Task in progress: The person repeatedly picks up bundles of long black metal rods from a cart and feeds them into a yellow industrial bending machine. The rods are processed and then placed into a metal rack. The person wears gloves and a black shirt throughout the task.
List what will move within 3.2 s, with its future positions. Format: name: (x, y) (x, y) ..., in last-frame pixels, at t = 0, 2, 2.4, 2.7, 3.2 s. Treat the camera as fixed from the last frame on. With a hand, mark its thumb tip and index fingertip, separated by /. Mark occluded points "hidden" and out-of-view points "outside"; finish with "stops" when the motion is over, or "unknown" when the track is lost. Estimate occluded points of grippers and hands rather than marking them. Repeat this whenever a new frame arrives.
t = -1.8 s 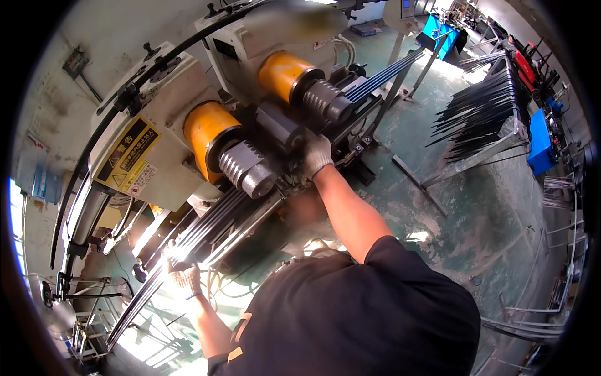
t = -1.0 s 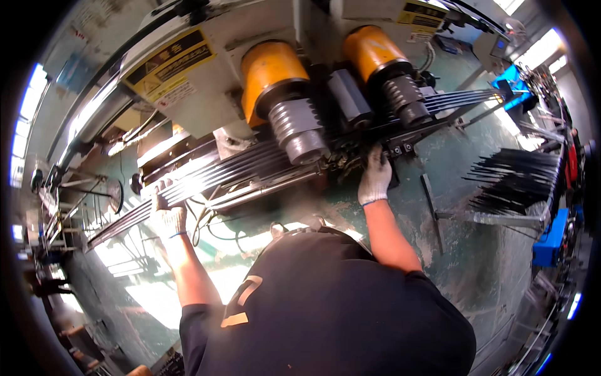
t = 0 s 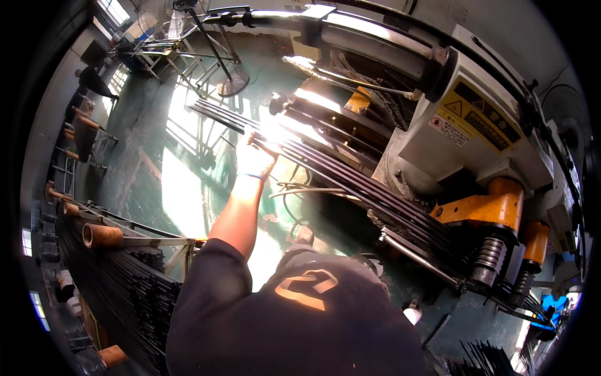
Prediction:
bundle of black metal rods: (394, 207) (411, 209) (450, 246) stops
left hand: (246, 126)/(267, 123) (184, 115)/(200, 114) (295, 209)/(307, 212) (309, 215)/(311, 214) (327, 216)/(334, 218)
right hand: (414, 297)/(412, 302) (377, 289)/(375, 294) (409, 289)/(408, 292) (412, 301)/(408, 305) (389, 327)/(385, 331)

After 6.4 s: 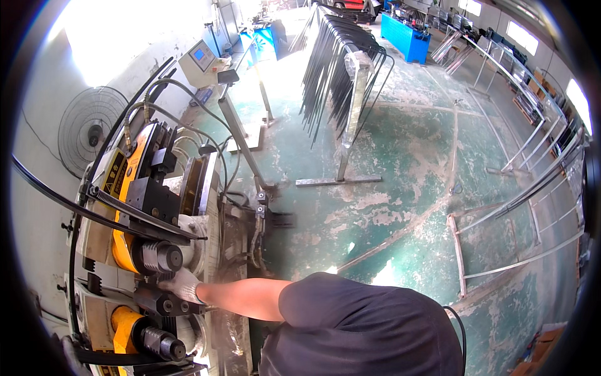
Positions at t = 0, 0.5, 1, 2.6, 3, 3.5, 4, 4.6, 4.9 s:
bundle of black metal rods: (155, 280) (155, 281) (171, 291) (322, 206) (397, 102) (369, 72) (326, 58) hidden hidden
right hand: (164, 287)/(162, 275) (164, 286)/(163, 276) (171, 286)/(170, 278) (302, 190)/(305, 194) (382, 81)/(383, 81) (359, 53)/(358, 53) (338, 49)/(340, 49) (333, 280)/(325, 280) outside

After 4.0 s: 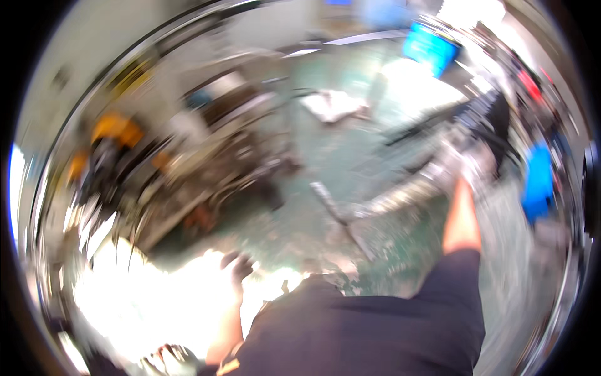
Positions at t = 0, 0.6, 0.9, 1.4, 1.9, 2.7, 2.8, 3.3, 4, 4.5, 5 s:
bundle of black metal rods: hidden hidden hidden hidden hidden (86, 368) hidden hidden (95, 336) (120, 287) (105, 229)
left hand: (241, 259)/(239, 253) (174, 333)/(174, 329) (173, 341)/(173, 339) (148, 345)/(148, 343) (149, 351)/(150, 348) (153, 350)/(154, 349) (153, 349)/(153, 347) (150, 347)/(150, 345) (91, 331)/(89, 323) (88, 292)/(90, 287) (72, 238)/(73, 231)
right hand: (483, 149)/(486, 152) (202, 260)/(201, 252) (95, 314)/(86, 303) (85, 340)/(86, 334) (92, 347)/(90, 340) (89, 349)/(88, 344) (90, 351)/(90, 346) (88, 349)/(89, 341) (142, 270)/(136, 267) (223, 209)/(225, 208) (179, 193)/(176, 183)

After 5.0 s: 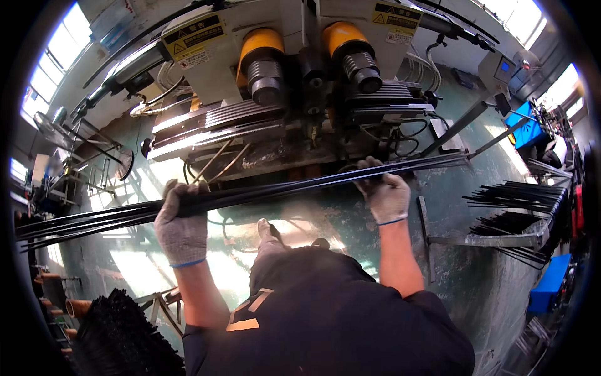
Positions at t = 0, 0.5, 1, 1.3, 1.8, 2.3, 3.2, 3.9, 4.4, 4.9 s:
bundle of black metal rods: (258, 193) (277, 149) (292, 140) (307, 129) (310, 134) (317, 134) (243, 135) (213, 144) (208, 145) (255, 143)
left hand: (167, 194)/(173, 180) (134, 145)/(138, 136) (130, 143)/(135, 141) (137, 137)/(146, 138) (177, 135)/(182, 133) (150, 142)/(154, 137) (135, 153)/(142, 147) (94, 176)/(97, 173) (96, 178)/(96, 174) (92, 182)/(96, 175)
right hand: (385, 177)/(380, 164) (331, 120)/(330, 112) (341, 105)/(347, 100) (334, 95)/(336, 92) (341, 98)/(336, 101) (327, 97)/(336, 103) (337, 157)/(346, 159) (286, 214)/(288, 219) (289, 206)/(298, 214) (272, 209)/(281, 218)

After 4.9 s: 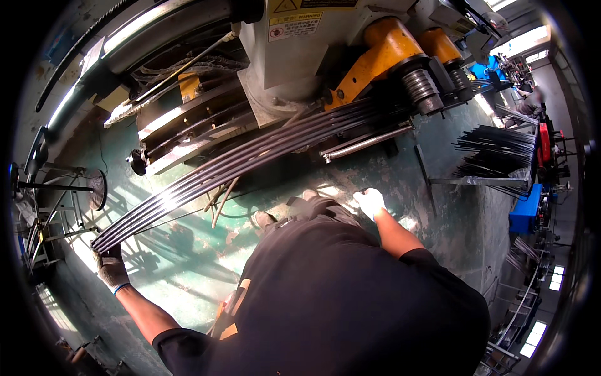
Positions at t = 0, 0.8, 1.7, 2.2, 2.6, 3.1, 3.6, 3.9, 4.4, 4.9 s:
bundle of black metal rods: (315, 127) (331, 152) (331, 152) (366, 83) (357, 78) (359, 72) stops
left hand: (94, 250)/(94, 236) (264, 198)/(262, 189) (208, 177)/(221, 159) (173, 150)/(182, 130) outside/(198, 0) outside outside outside outside outside
right hand: (356, 194)/(362, 199) (375, 154)/(375, 155) (422, 120)/(419, 118) (428, 81)/(419, 78) (420, 77)/(414, 77) (424, 78)/(419, 75) (425, 78)/(418, 74) (420, 76)/(413, 72) (423, 78)/(417, 73) (418, 76)/(410, 71)

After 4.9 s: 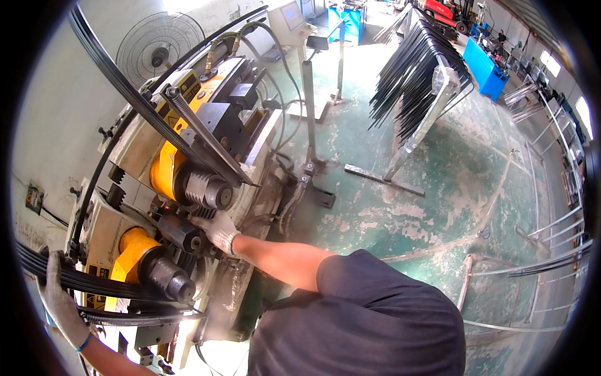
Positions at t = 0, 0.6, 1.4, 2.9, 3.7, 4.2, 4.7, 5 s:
bundle of black metal rods: (190, 235) (199, 249) (204, 256) (360, 282) (413, 237) (411, 201) (409, 203) (416, 204)
left hand: (50, 256)/(50, 246) (44, 275)/(42, 264) (52, 267)/(48, 260) (253, 313)/(245, 311) (358, 183)/(353, 178) (370, 159)/(367, 155) (363, 179)/(361, 176) (360, 185)/(357, 182)
right hand: (193, 220)/(194, 216) (205, 219)/(207, 210) (208, 221)/(210, 211) (353, 199)/(345, 187) (423, 124)/(421, 127) (433, 118)/(431, 121) (435, 131)/(431, 142) (435, 136)/(433, 144)

